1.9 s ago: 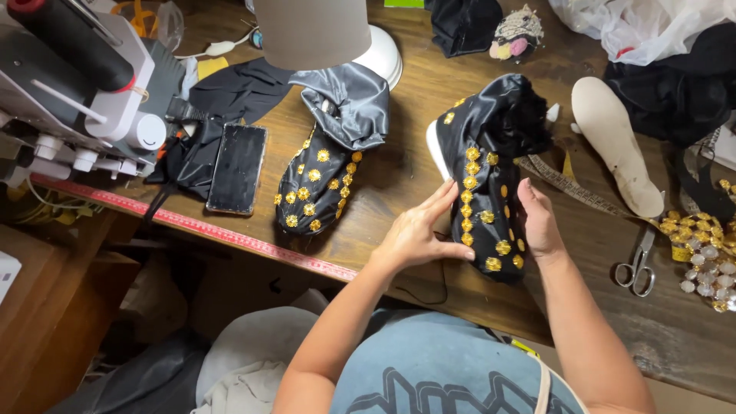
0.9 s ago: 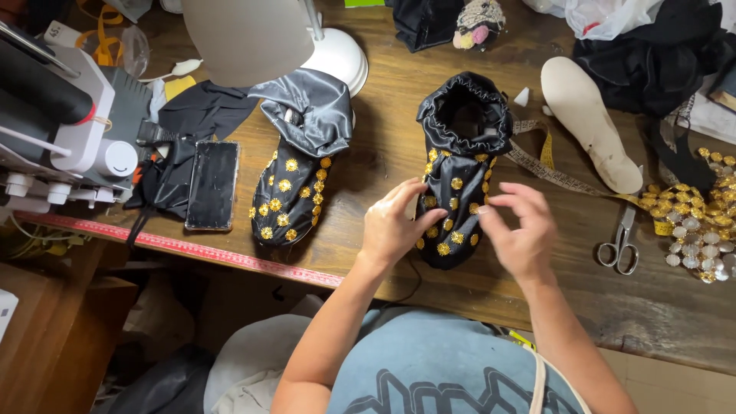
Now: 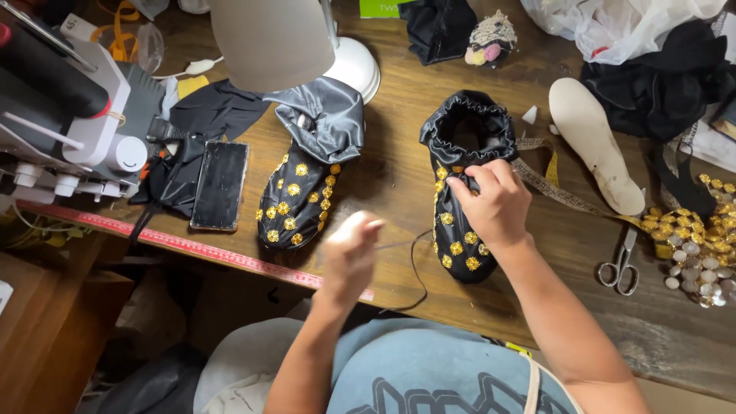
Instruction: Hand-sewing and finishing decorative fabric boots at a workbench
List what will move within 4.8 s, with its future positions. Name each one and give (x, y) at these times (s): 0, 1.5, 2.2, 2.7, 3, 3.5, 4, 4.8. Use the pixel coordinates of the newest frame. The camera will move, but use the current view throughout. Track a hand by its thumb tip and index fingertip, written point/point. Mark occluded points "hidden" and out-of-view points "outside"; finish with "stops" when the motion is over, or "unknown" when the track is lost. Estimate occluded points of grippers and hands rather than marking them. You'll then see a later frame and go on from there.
black satin boot with gold studs and gathered cuff: (466, 184) (473, 162) (475, 162) (475, 162) (475, 162) (471, 152) (473, 100) (428, 130)
thin black cord: (414, 262) (384, 234) stops
left hand: (376, 219)/(379, 236) (447, 257)/(445, 262) (503, 365)/(490, 361) (482, 269)/(470, 268) (488, 258)/(490, 271) (470, 254)/(524, 225) (492, 192)/(531, 148) (437, 202)/(434, 157)
right hand: (454, 180)/(467, 173) (455, 252)/(477, 226) (497, 262)/(499, 262) unknown

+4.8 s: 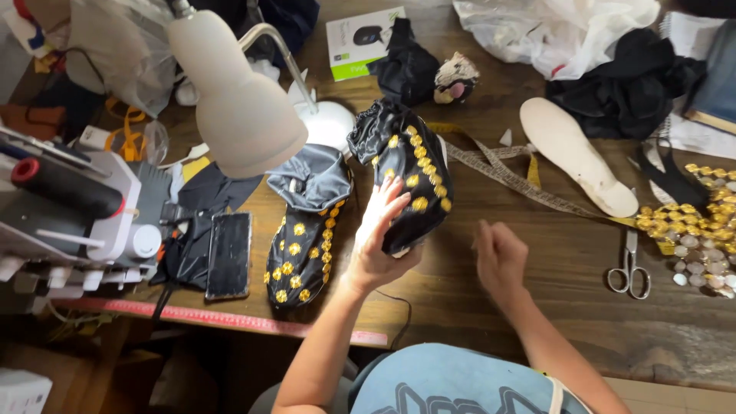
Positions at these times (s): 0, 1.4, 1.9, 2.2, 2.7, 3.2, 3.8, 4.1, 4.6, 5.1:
black satin boot with gold studs and gathered cuff: (407, 173) (398, 190) (397, 191) (397, 192) (400, 194) (398, 194) (398, 189) stops
left hand: (425, 238)/(411, 199) (416, 263)/(396, 233) (415, 265)/(396, 237) (417, 265)/(398, 237) (418, 266)/(399, 238) (412, 265)/(399, 238) stops
right hand: (482, 224)/(480, 245) (508, 282)/(515, 287) (416, 171)/(420, 147) (433, 179)/(431, 183) (447, 191)/(443, 170) (419, 166)/(421, 170) (425, 143)/(421, 120) (415, 128)/(412, 128) (453, 208)/(458, 216) (430, 147)/(427, 142)

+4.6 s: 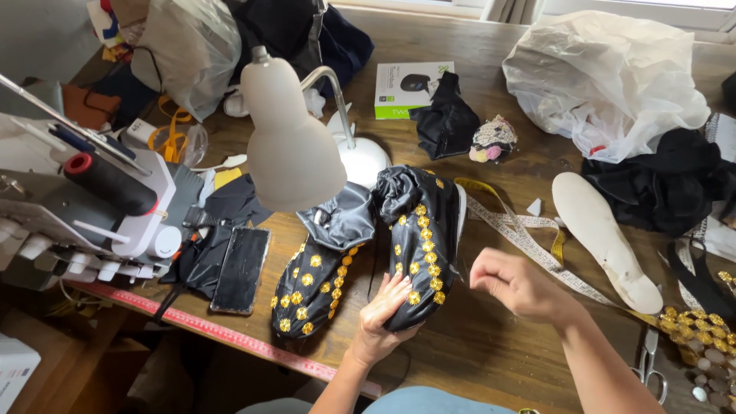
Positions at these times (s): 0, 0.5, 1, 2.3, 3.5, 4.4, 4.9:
black satin boot with gold studs and gathered cuff: (420, 239) (418, 239) (418, 241) (464, 253) (464, 263) (455, 262) (455, 262)
left hand: (421, 319)/(411, 288) (421, 319)/(411, 288) (422, 321)/(416, 292) (467, 350)/(481, 321) (489, 236)/(467, 219) (480, 229)/(469, 221) (454, 220)/(457, 207)
right hand: (474, 274)/(477, 283) (460, 209)/(459, 203) (442, 218)/(442, 225) (522, 396)/outside (478, 243)/(485, 235) (474, 245)/(482, 245) (502, 225)/(499, 217)

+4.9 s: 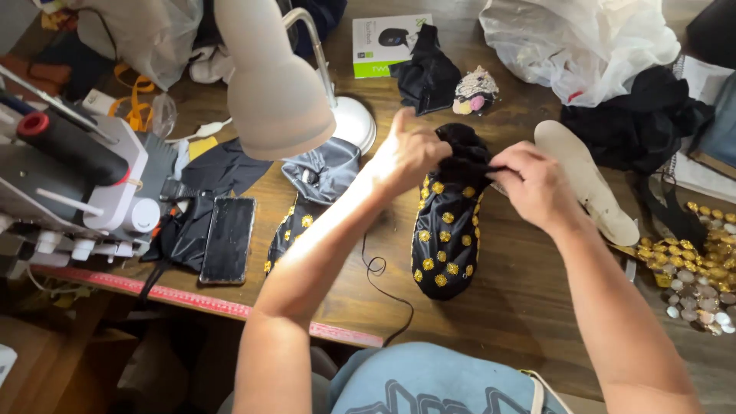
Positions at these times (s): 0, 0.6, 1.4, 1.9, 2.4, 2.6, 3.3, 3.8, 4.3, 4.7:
black satin boot with gold studs and gathered cuff: (450, 213) (454, 203) (454, 202) (454, 202) (454, 202) (460, 189) (477, 161) (469, 172) stops
black satin boot with gold studs and folded grey cuff: (306, 201) (306, 201) (306, 201) (306, 201) (306, 201) (306, 201) (306, 201) (306, 201) (306, 220) (300, 221)
thin black cord: (376, 269) (376, 269) (376, 243) (387, 261) (337, 281) (343, 274) stops
left hand: (446, 171)/(448, 157) (420, 250)/(414, 233) (404, 311)/(382, 268) (475, 355)/(433, 288) (428, 305)/(381, 262) (433, 276)/(405, 242) (537, 388)/(516, 389) (464, 380)/(464, 376) (317, 210)/(302, 192) (311, 191)/(304, 179)
right hand: (494, 171)/(491, 163) (508, 219)/(505, 220) (542, 393)/(536, 392) (519, 391)/(497, 371) (440, 300)/(467, 252) (457, 272)/(462, 250) (499, 238)/(503, 216) (461, 259)/(455, 235) (354, 203)/(333, 187) (350, 196)/(356, 190)

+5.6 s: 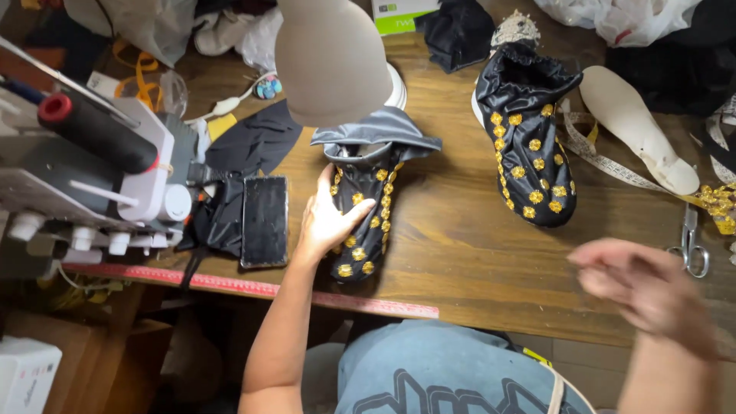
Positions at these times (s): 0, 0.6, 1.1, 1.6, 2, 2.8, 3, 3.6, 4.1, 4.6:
black satin boot with gold studs and gathered cuff: (529, 136) (529, 136) (529, 136) (529, 136) (525, 134) (473, 176) (473, 172) (481, 172) stops
black satin boot with gold studs and folded grey cuff: (366, 195) (467, 213) (485, 229) (476, 254) stops
thin black cord: (572, 270) (587, 297) (547, 286) hidden hidden (516, 112) (506, 120) (489, 108) (483, 110) (457, 115)
crocheted doll pincushion: (515, 30) (515, 30) (515, 30) (515, 30) (515, 30) (515, 30) (515, 30) (511, 38) (499, 47) (464, 74)
white and yellow measuring tape: (592, 152) (592, 152) (592, 152) hidden hidden (546, 37) (552, 9) stops
left hand: (372, 204)/(329, 165) (466, 235)/(444, 218) (414, 225)/(392, 202) (325, 210)/(298, 194) (293, 215)/(237, 197) (410, 215)/(408, 154) (405, 206)/(408, 153) (396, 187)/(385, 161) (378, 145)/(373, 135) (464, 85)/(460, 78)
right hand: (607, 273)/(578, 260) (606, 264)/(590, 254) (578, 224)/(572, 206) (519, 133)/(542, 109) (513, 104)/(536, 105) (548, 118)/(556, 125) (548, 64)/(548, 51) (515, 46)/(541, 30) (511, 65)/(518, 56) (463, 90)/(472, 87)

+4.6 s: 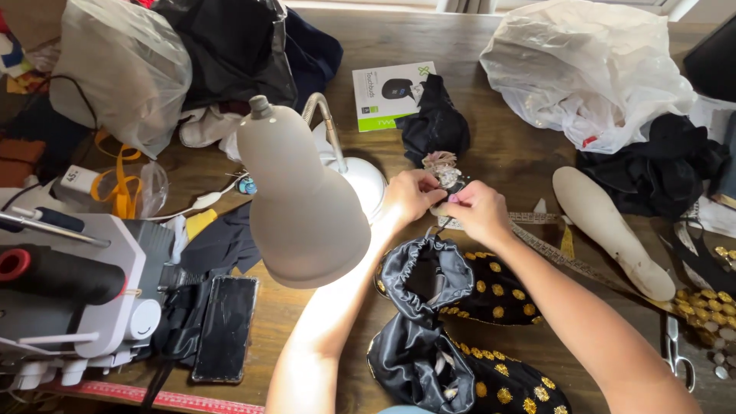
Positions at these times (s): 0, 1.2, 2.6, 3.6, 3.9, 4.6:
thin black cord: (437, 230) hidden (534, 391) (534, 391) (534, 391) hidden
sewing needle: hidden (481, 205) (583, 364) outside outside (542, 406)
left hand: (444, 195)/(439, 186) (460, 207)/(457, 205) outside outside outside/(521, 393) outside/(541, 409)
right hand: (443, 205)/(451, 199) (490, 210)/(492, 196) (590, 358)/(585, 374) outside outside (547, 413)/(548, 402)

